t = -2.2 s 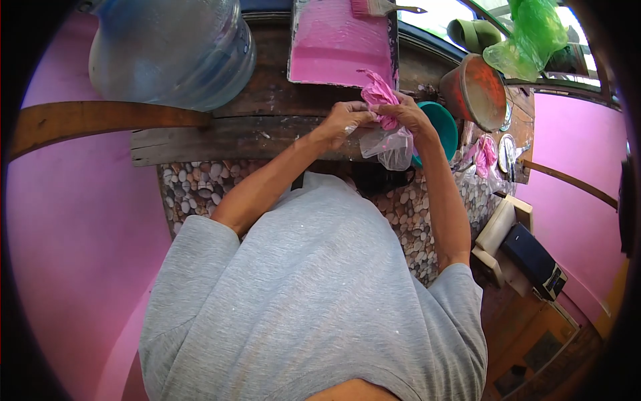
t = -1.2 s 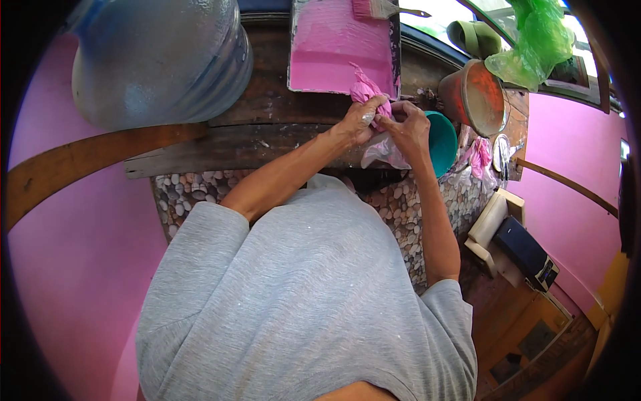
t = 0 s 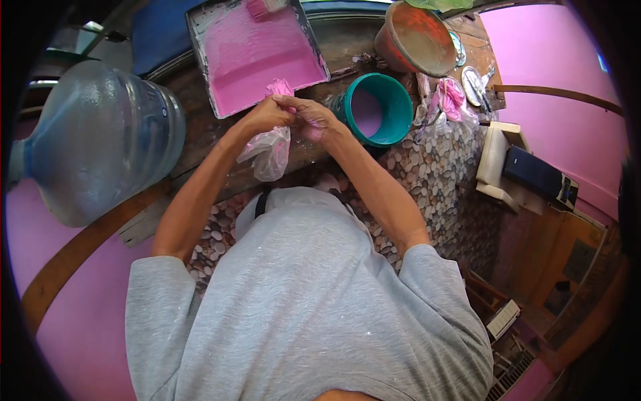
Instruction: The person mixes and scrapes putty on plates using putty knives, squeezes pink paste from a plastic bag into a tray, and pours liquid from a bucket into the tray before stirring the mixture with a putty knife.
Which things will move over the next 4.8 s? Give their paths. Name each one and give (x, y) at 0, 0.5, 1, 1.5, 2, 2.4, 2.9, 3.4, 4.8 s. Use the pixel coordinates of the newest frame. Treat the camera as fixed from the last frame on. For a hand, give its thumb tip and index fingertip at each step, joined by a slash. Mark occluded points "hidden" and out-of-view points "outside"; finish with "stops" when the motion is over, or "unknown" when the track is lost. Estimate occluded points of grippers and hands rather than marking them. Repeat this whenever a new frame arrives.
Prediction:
clear plastic bag with pink paste: (273, 134) (247, 125) (232, 71) (229, 67) (227, 70) (229, 68) (226, 64) (231, 62) (239, 62)
left hand: (297, 118)/(292, 115) (262, 116)/(253, 118) (257, 68)/(260, 66) (248, 64)/(259, 61) (254, 57)/(258, 52) (252, 58)/(242, 58) (245, 54)/(242, 51) (252, 52)/(245, 50) (255, 41)/(249, 45)
right hand: (279, 97)/(274, 103) (260, 95)/(255, 93) (283, 70)/(290, 38) (262, 68)/(266, 57) (254, 71)/(262, 61) (253, 62)/(260, 53) (249, 59)/(261, 48) (250, 54)/(261, 48) (256, 61)/(256, 61)

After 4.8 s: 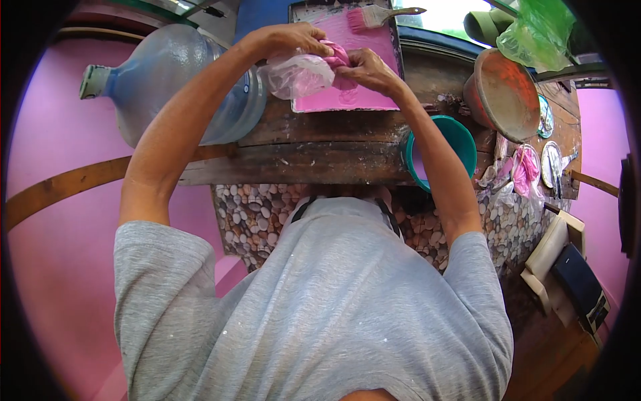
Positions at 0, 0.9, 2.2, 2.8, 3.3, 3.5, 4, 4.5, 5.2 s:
clear plastic bag with pink paste: (317, 68) (313, 65) (348, 38) (326, 39) (317, 44) (320, 40) (328, 50) (327, 43) (345, 44)
left hand: (333, 52)/(330, 54) (326, 53)/(325, 53) (335, 68)/(324, 54) (335, 53)/(335, 52) (332, 52)/(333, 46) (336, 49)/(331, 44) (336, 54)/(330, 48) (340, 51)/(337, 53) (351, 61)/(345, 54)
right hand: (332, 71)/(334, 71) (336, 48)/(328, 44) (343, 48)/(352, 58) (345, 54)/(342, 47) (335, 65)/(336, 58) (326, 67)/(330, 60) (327, 70)/(335, 71) (337, 67)/(345, 65) (336, 73)/(336, 70)

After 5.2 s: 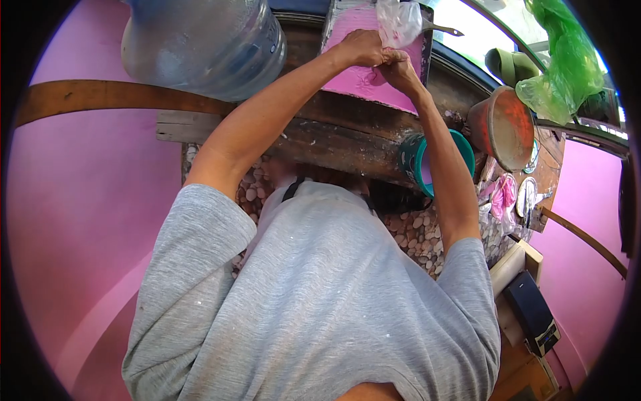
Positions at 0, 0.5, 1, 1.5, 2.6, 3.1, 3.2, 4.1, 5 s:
left hand: (393, 57)/(387, 48) (397, 58)/(381, 57) (388, 66)/(376, 68) (389, 58)/(384, 63) (371, 59)/(377, 60) (370, 63)/(377, 63) (370, 62)/(376, 61) (395, 53)/(393, 53) (393, 50)/(390, 52)
right hand: (375, 63)/(375, 60) (374, 64)/(376, 60) (373, 71)/(378, 71) (372, 70)/(381, 74) (380, 65)/(390, 72) (379, 66)/(388, 73) (378, 66)/(388, 73) (393, 75)/(389, 74) (389, 76)/(393, 75)

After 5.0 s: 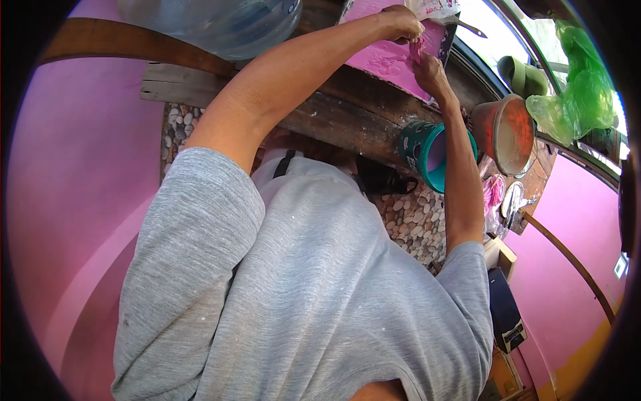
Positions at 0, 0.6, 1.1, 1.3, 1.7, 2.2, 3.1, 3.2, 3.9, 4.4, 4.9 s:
clear plastic bag with pink paste: (422, 23) (419, 25) (413, 26) (407, 55) (394, 47) (393, 18) (419, 13) (416, 10) (415, 11) (421, 16) (412, 15)
left hand: (418, 35)/(414, 36) (415, 39)/(413, 38) (406, 41)/(402, 41) (405, 42)/(399, 44) (393, 35)/(384, 41) (406, 27)/(407, 30) (428, 26)/(428, 26) (427, 21)/(426, 20) (425, 20)/(424, 23) (432, 39)/(426, 39) (423, 35)/(421, 30)
right hand: (410, 60)/(414, 59) (408, 65)/(410, 65) (408, 60)/(411, 61) (407, 62)/(408, 59) (403, 70)/(403, 63) (411, 72)/(408, 62) (434, 42)/(429, 42) (434, 42)/(430, 41) (422, 40)/(422, 33) (432, 41)/(426, 37) (415, 51)/(417, 39)

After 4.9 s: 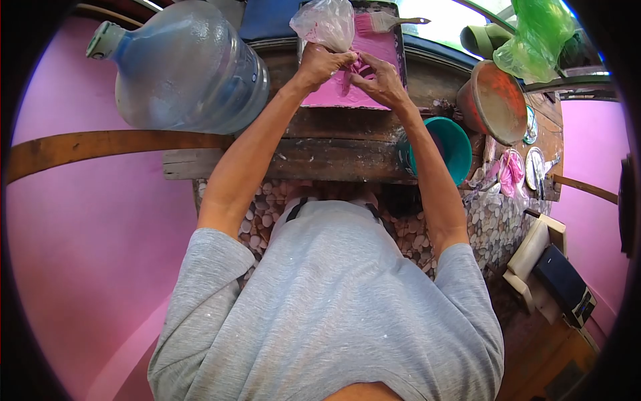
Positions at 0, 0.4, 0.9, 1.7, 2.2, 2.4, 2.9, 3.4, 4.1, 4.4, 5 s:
clear plastic bag with pink paste: (337, 42) (335, 45) (378, 51) (365, 72) (389, 75) (386, 78) (391, 81) (389, 82) (379, 91) (373, 95) (379, 108)
left hand: (355, 54)/(352, 51) (355, 57)/(351, 56) (358, 76)/(365, 85) (368, 86)/(374, 87) (364, 85)/(374, 87) (368, 84)/(378, 90) (372, 87)/(379, 90) (367, 86)/(379, 88) (358, 90)/(358, 92) (349, 90)/(349, 91) (344, 83)/(351, 85)
right hand: (352, 72)/(352, 60) (352, 77)/(356, 69) (370, 74)/(372, 73) (372, 85)/(371, 86) (378, 76)/(378, 81) (379, 79)/(378, 86) (379, 93)/(380, 99) (379, 93)/(379, 99) (365, 104)/(366, 113) (356, 110)/(359, 122) (364, 113)/(361, 120)

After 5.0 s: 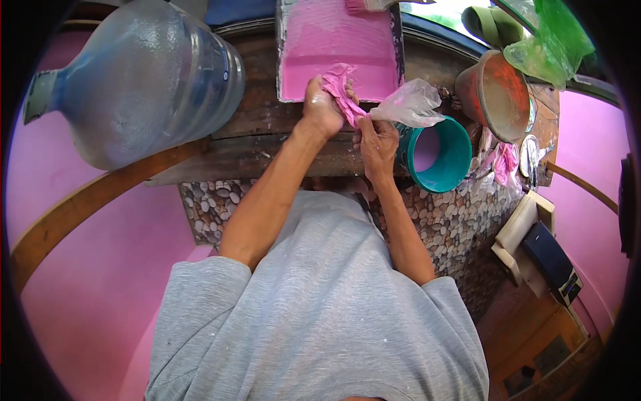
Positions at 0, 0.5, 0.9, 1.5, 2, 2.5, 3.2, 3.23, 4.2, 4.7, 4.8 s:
clear plastic bag with pink paste: (377, 110) (371, 105) (373, 106) (369, 109) (364, 117) (364, 122) (357, 125) (356, 125) (350, 130) (356, 122) (358, 125)
left hand: (334, 78)/(343, 80) (337, 84)/(341, 87) (330, 77)/(339, 82) (327, 76)/(334, 78) (336, 88)/(332, 86) (342, 77)/(339, 79) (345, 73)/(333, 81) (345, 73)/(334, 80) (347, 81)/(342, 84) (345, 78)/(346, 83) (340, 80)/(341, 80)
right hand: (359, 117)/(355, 125) (348, 111)/(349, 102) (355, 112)/(353, 109) (357, 115)/(360, 111) (354, 130)/(364, 118) (345, 132)/(361, 121) (343, 129)/(354, 114) (343, 129)/(353, 114) (344, 129)/(352, 118) (351, 126)/(358, 119) (353, 128)/(360, 118)

